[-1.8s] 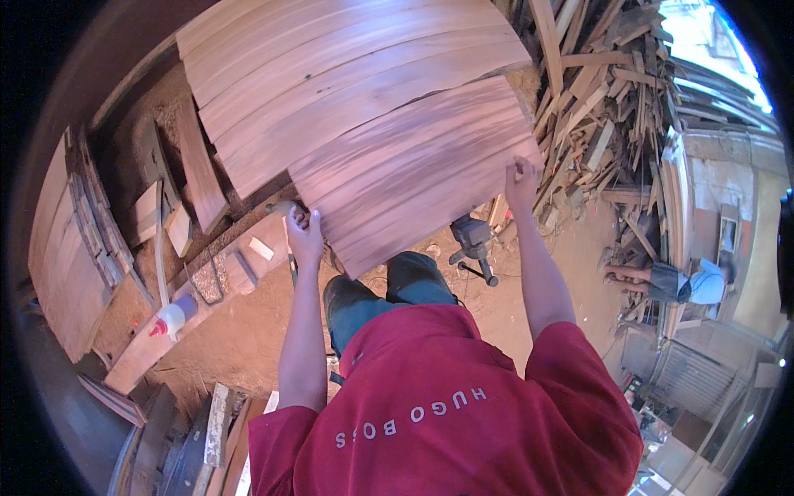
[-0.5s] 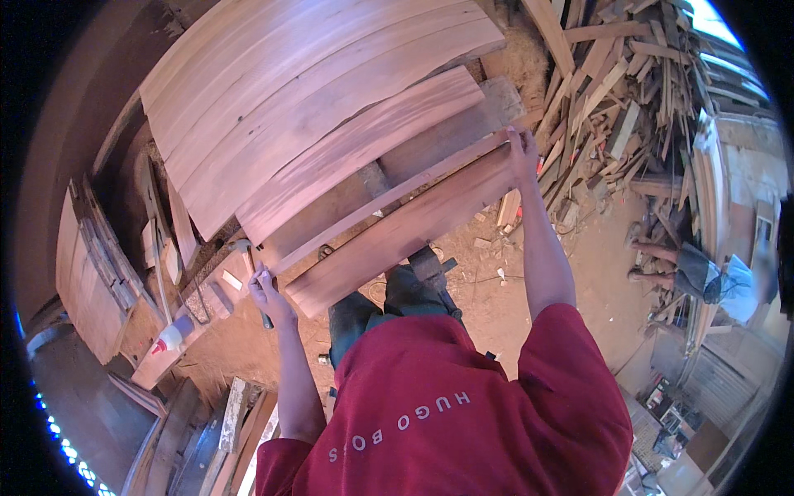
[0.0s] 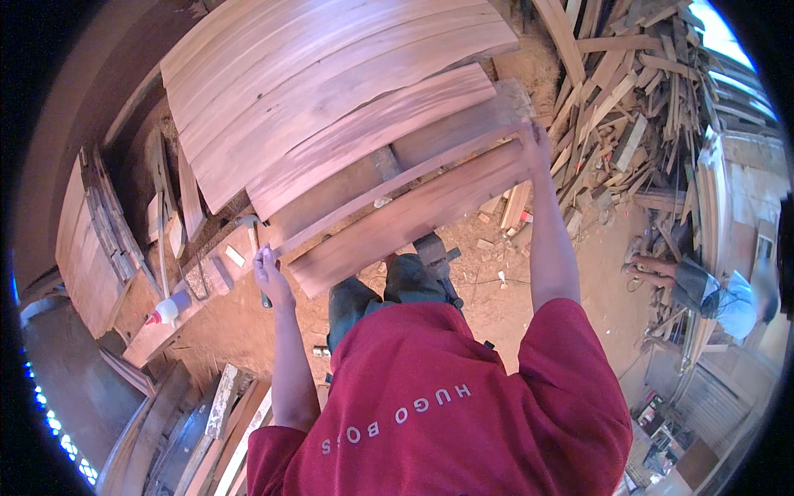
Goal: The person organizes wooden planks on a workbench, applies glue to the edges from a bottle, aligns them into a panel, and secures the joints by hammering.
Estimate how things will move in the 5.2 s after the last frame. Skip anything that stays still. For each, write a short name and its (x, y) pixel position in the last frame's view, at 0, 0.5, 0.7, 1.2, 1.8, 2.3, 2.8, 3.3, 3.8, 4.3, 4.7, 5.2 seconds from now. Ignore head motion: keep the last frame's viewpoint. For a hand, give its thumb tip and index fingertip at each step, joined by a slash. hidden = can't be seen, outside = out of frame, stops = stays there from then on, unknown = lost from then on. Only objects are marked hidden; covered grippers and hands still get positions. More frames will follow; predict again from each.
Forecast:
smooth reddish wooden plank: (409, 218) (406, 217) (409, 223) (422, 239) (436, 249) (430, 240) (420, 233) (418, 235) stops
white glue bottle with red nozzle: (171, 306) (171, 306) (171, 306) (171, 306) (171, 306) (171, 306) (171, 306) (171, 306) (171, 306) (172, 309) (168, 311) (202, 327)
left hand: (265, 256)/(264, 248) (309, 272)/(302, 270) (309, 286)/(298, 282) (318, 307)/(308, 301) (302, 328)/(299, 327) (304, 315)/(301, 308) (312, 306)/(304, 294) (313, 307)/(300, 290) (248, 318)/(232, 316) (184, 298)/(170, 317) (178, 303)/(165, 309) (217, 327)/(205, 296)
right hand: (528, 122)/(524, 122) (518, 140)/(519, 148) (529, 146)/(528, 147) (549, 173)/(542, 169) (570, 210)/(563, 185) (554, 186)/(550, 177) (539, 166)/(537, 165) (541, 162)/(546, 167) (580, 204)/(583, 203) (450, 244)/(462, 227) (261, 287)/(262, 283) (236, 317)/(221, 295)

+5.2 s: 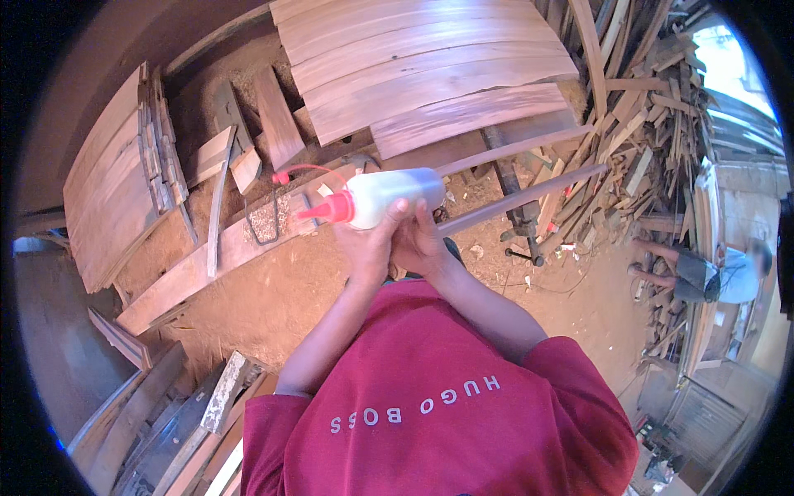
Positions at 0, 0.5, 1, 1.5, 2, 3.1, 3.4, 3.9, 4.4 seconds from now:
white glue bottle with red nozzle: (387, 196) (479, 159) (461, 172) (460, 173) (482, 167) (562, 150) (577, 147) (600, 145) (616, 142)
left hand: (402, 202)/(370, 180) (317, 257)/(314, 256) (301, 292)/(308, 294) (306, 279)/(314, 281) (306, 284)/(315, 287) (340, 263)/(346, 269) (350, 259)/(356, 265) (360, 252)/(365, 259) (369, 251)/(373, 259)
right hand: (423, 198)/(382, 188) (470, 163)/(485, 149) (446, 174)/(464, 161) (441, 178)/(457, 165) (464, 170)/(482, 158) (547, 148)/(564, 142) (563, 144)/(583, 140) (586, 141)/(607, 140) (604, 136)/(623, 138)

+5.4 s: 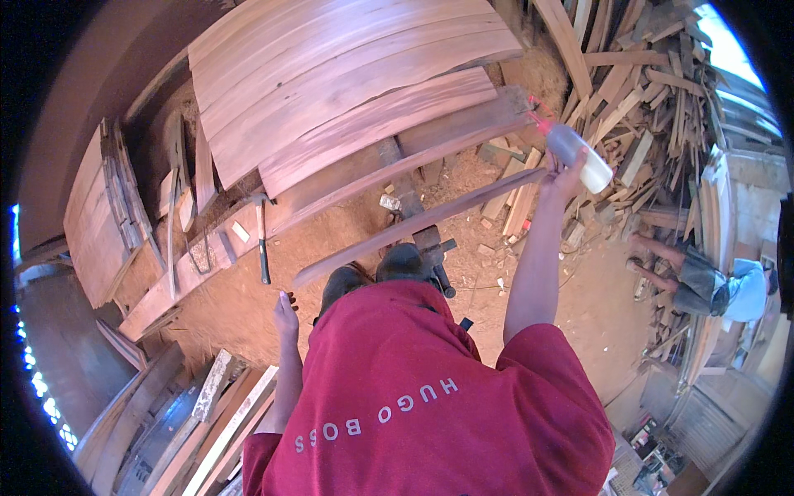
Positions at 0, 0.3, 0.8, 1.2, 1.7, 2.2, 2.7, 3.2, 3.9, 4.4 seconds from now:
white glue bottle with red nozzle: (577, 157) (500, 189) (330, 266) (322, 267) (363, 259) (430, 245) (494, 230) (538, 212) (580, 201) (595, 200)
left hand: (281, 293)/(291, 295) (278, 306)/(289, 306) (284, 347)/(294, 345) (281, 352)/(291, 350) (281, 339)/(290, 337) (284, 324)/(294, 323) (301, 316)/(310, 315) (314, 309)/(321, 309) stops
right hand: (581, 147)/(580, 149) (510, 196)/(503, 176) (316, 283)/(327, 259) (308, 286)/(319, 261) (344, 276)/(362, 250) (411, 253)/(440, 231) (476, 232)/(506, 215) (523, 212)/(551, 201) (568, 194)/(594, 191) (592, 192)/(604, 193)

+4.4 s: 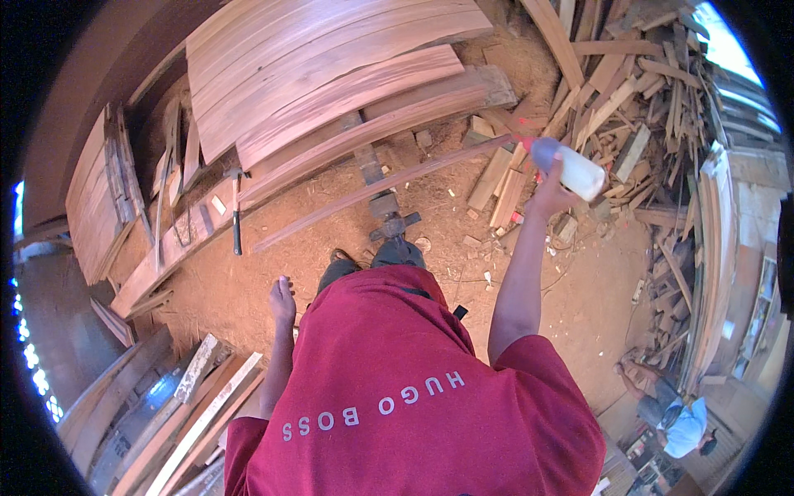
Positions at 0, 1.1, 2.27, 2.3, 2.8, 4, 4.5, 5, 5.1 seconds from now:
white glue bottle with red nozzle: (567, 169) (198, 229) (194, 213) stops
left hand: (279, 278)/(286, 280) (207, 220)/(191, 227) (238, 231)/(227, 219) (244, 227)/(232, 213) (250, 196)/(246, 190) (256, 195)/(256, 198) (258, 192)/(258, 194) (260, 254)/(259, 248) (268, 257)/(267, 246)
right hand: (561, 157)/(579, 163) (268, 200)/(269, 202) (526, 101)/(518, 87) (522, 107)/(513, 93) (481, 101)/(480, 99) (471, 98)/(475, 98) (475, 97)/(477, 102) (516, 144)/(514, 132) (511, 164)/(507, 143)

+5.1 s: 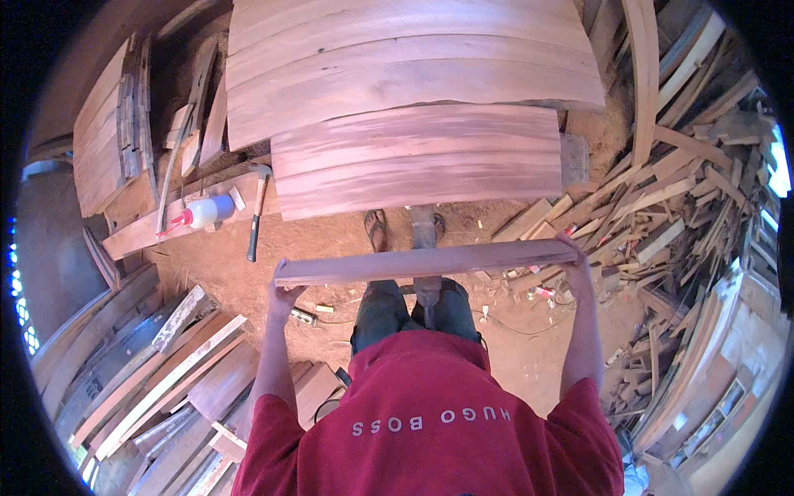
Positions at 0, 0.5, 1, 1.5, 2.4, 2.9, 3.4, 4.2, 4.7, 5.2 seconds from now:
smooth reddish wooden plank: (426, 262) (424, 234) (427, 228) (429, 228) (422, 229) stops
small pale wood block: (237, 198) (237, 198) (237, 198) (237, 198) (247, 189) (244, 191) (238, 188) (427, 256) (424, 252) (421, 249)
metal bar clamp with crank handle: (427, 293) (427, 293) (427, 293) (427, 293) (427, 293) (427, 293) (427, 293) (430, 292) (432, 313) (427, 303)
left hand: (284, 272)/(284, 255) (307, 252)/(295, 242) (307, 245)/(299, 239) (308, 243)/(300, 240) (246, 197)/(241, 200) (240, 198)/(230, 204) (248, 187)/(244, 195) (410, 256)/(411, 249) stops
right hand: (561, 257)/(566, 234) (552, 235)/(555, 223) (548, 224)/(547, 218) (549, 223)/(549, 216) (462, 356)/(467, 355) (412, 356)/(420, 351) (410, 368)/(419, 363) (410, 305)/(421, 302) (386, 337)/(386, 327) (376, 332)/(373, 317)

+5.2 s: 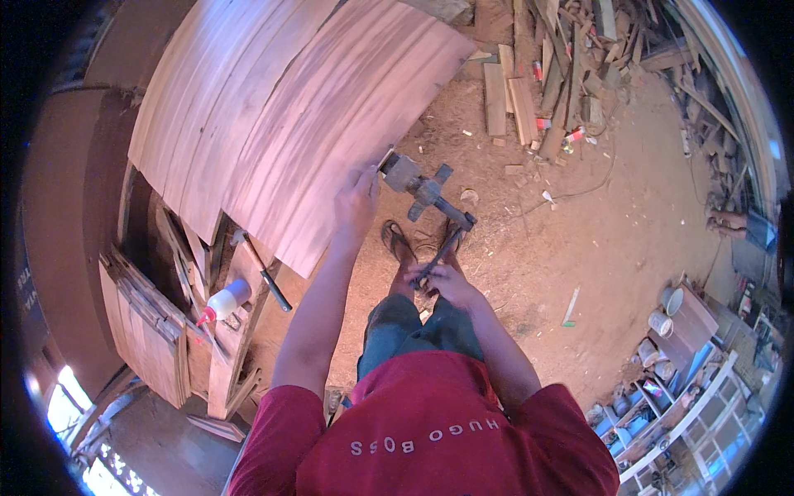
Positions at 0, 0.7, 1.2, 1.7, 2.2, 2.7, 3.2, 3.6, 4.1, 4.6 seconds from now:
metal bar clamp with crank handle: (428, 192) (427, 191) (429, 191) (433, 190) (431, 191) (431, 190) (434, 190) (436, 191) (439, 188) (404, 195)
right hand: (436, 277)/(423, 266) (491, 223)/(482, 200) (502, 221)/(497, 195) (493, 220)/(487, 199) (493, 212)/(487, 193) (499, 221)/(489, 196) (430, 277)/(418, 265) (487, 203)/(483, 179) (437, 259)/(438, 237) (480, 232)/(483, 214)

